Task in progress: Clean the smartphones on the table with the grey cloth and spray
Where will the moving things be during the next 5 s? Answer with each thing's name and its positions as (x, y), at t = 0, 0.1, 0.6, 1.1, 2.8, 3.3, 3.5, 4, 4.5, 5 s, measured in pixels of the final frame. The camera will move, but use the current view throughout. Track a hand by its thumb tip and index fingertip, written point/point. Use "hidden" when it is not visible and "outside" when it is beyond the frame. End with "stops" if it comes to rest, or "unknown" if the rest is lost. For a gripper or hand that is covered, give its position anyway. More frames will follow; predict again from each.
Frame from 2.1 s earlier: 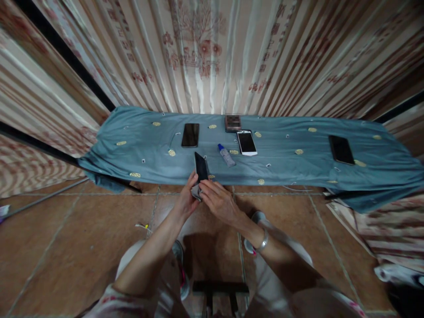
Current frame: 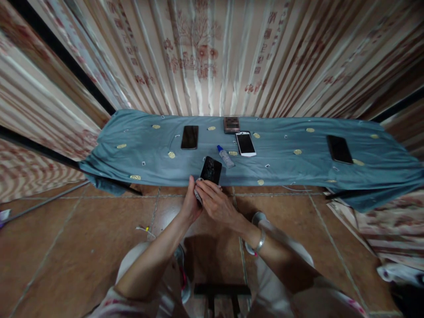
blue-purple gradient smartphone: (209, 177) (212, 177) (214, 191) (210, 182) (208, 176) (211, 194) (211, 195) (208, 186) (204, 178) (199, 193)
grey cloth: (198, 192) (201, 189) (215, 173) (219, 171) (201, 184) (212, 171) (213, 173) (215, 170) (209, 178) (205, 206)
left hand: (193, 176)/(210, 182) (195, 178)/(209, 178) (208, 183)/(219, 183) (203, 179)/(215, 181) (196, 179)/(207, 178) (208, 183)/(215, 180) (208, 185)/(216, 181) (201, 183)/(211, 183) (195, 177)/(206, 175) (184, 189)/(202, 190)
right hand: (203, 198)/(193, 187) (206, 194)/(195, 183) (219, 177)/(211, 164) (222, 177)/(217, 163) (208, 193)/(197, 178) (218, 181)/(211, 165) (219, 181)/(212, 165) (219, 178)/(212, 162) (211, 187)/(204, 172) (214, 214)/(199, 200)

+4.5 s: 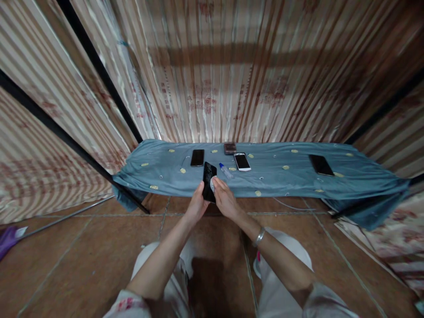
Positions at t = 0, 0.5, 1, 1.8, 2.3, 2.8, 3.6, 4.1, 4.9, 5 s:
blue-purple gradient smartphone: (209, 182) (206, 193) (208, 195) (215, 200) (223, 210) (223, 203) (214, 196) (208, 193) stops
grey cloth: (213, 184) (211, 203) (203, 214) (212, 197) (225, 190) (230, 190) (221, 200) (214, 209) (205, 213) (205, 214)
left hand: (203, 181)/(211, 180) (195, 190)/(208, 190) (193, 191)/(214, 195) (208, 198)/(215, 196) (221, 205)/(225, 200) (216, 200)/(225, 201) (205, 193)/(215, 194) (199, 192)/(210, 193) (195, 190)/(214, 196) (195, 190)/(214, 195)
right hand: (215, 190)/(209, 179) (218, 209)/(206, 199) (208, 218)/(198, 208) (216, 204)/(207, 191) (228, 196)/(222, 183) (233, 195)/(228, 183) (225, 206)/(217, 195) (220, 216)/(211, 204) (214, 226)/(203, 210) (214, 226)/(203, 210)

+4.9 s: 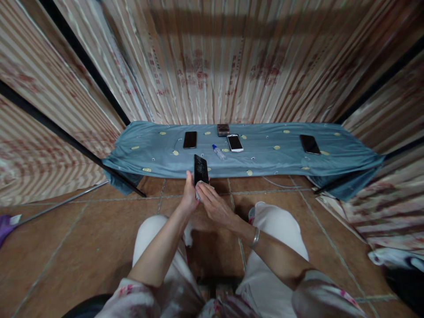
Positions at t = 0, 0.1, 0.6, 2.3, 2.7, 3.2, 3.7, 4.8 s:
blue-purple gradient smartphone: (201, 173) (202, 173) (210, 174) hidden (209, 176) (202, 174) (203, 174) (218, 174)
grey cloth: (198, 190) (198, 191) (206, 182) (219, 169) (214, 175) (208, 184) (202, 187) hidden
left hand: (188, 169)/(206, 174) (188, 169)/(206, 174) (201, 175)/(210, 174) unknown
right hand: (206, 201)/(196, 186) (207, 201)/(196, 186) (211, 190)/(202, 175) (220, 173)/(216, 164) (216, 179)/(211, 171) (211, 187)/(205, 178) (207, 193)/(199, 184) (219, 173)/(217, 175)

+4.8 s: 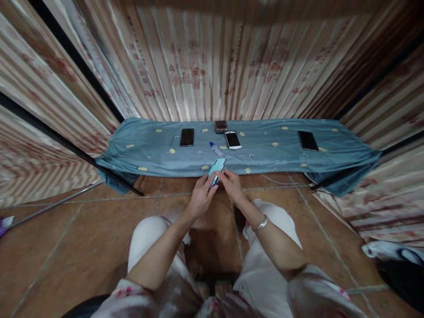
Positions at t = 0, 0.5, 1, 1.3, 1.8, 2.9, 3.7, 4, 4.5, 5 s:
blue-purple gradient smartphone: (215, 173) (215, 176) (213, 176) (211, 178) (210, 178) (209, 178) (213, 180) (212, 176) (213, 163) (217, 150)
grey cloth: hidden (225, 179) (226, 183) (224, 185) (223, 184) (212, 171) (215, 160) (217, 162) (215, 150) (217, 149)
left hand: (218, 187)/(217, 175) (214, 184)/(203, 166) (197, 174)/(219, 180) (199, 174)/(217, 176) (198, 174)/(219, 178) (200, 175)/(211, 173) (209, 176)/(218, 180) (205, 174)/(214, 173) (205, 161)/(216, 159) (210, 149)/(219, 146)
right hand: (216, 171)/(214, 173) (220, 171)/(222, 173) (223, 170)/(226, 171) (220, 171)/(222, 175) (219, 172)/(220, 175) (212, 179)/(208, 165) (215, 170)/(214, 154) (216, 168)/(215, 154) (212, 156)/(213, 143) (216, 157)/(214, 144)

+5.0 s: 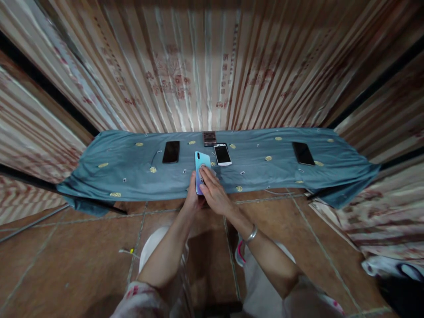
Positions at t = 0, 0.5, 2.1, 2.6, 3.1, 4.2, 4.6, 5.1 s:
blue-purple gradient smartphone: (203, 173) (208, 174) (177, 184) (182, 180) (180, 175) (189, 171) (183, 168) (180, 167)
grey cloth: (201, 175) (207, 168) (182, 177) (187, 174) (184, 170) (190, 155) (186, 161) (182, 172)
left hand: (195, 172)/(205, 168) (201, 174)/(209, 169) (166, 181)/(182, 177) (172, 176)/(187, 176) (170, 173)/(185, 171) (180, 168)/(188, 166) (176, 166)/(185, 164) (173, 165)/(182, 167)
right hand: (201, 184)/(198, 168) (205, 176)/(204, 161) unknown

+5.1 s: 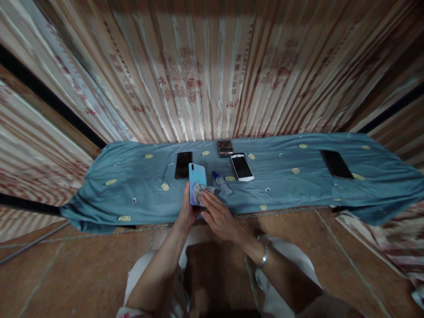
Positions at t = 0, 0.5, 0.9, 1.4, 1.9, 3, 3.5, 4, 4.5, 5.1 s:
blue-purple gradient smartphone: (197, 185) (206, 186) (208, 194) (209, 194) (208, 189) (198, 185) (197, 184) hidden hidden (216, 199)
grey cloth: (201, 193) (197, 189) (206, 178) (211, 172) (213, 172) (204, 190) (197, 200) (197, 198) (208, 179) (218, 176)
left hand: (189, 182)/(200, 185) (199, 195)/(204, 188) (205, 191)/(213, 196) (205, 190)/(214, 196) (202, 186)/(211, 186) (190, 184)/(201, 183) (188, 182)/(205, 187) unknown
right hand: (202, 213)/(197, 196) (198, 211)/(196, 189) (204, 195)/(205, 175) (208, 189)/(212, 170) (209, 189)/(212, 172) (204, 209)/(202, 192) (199, 223)/(196, 201) (198, 223)/(196, 200) (206, 197)/(207, 178) (218, 190)/(218, 171)

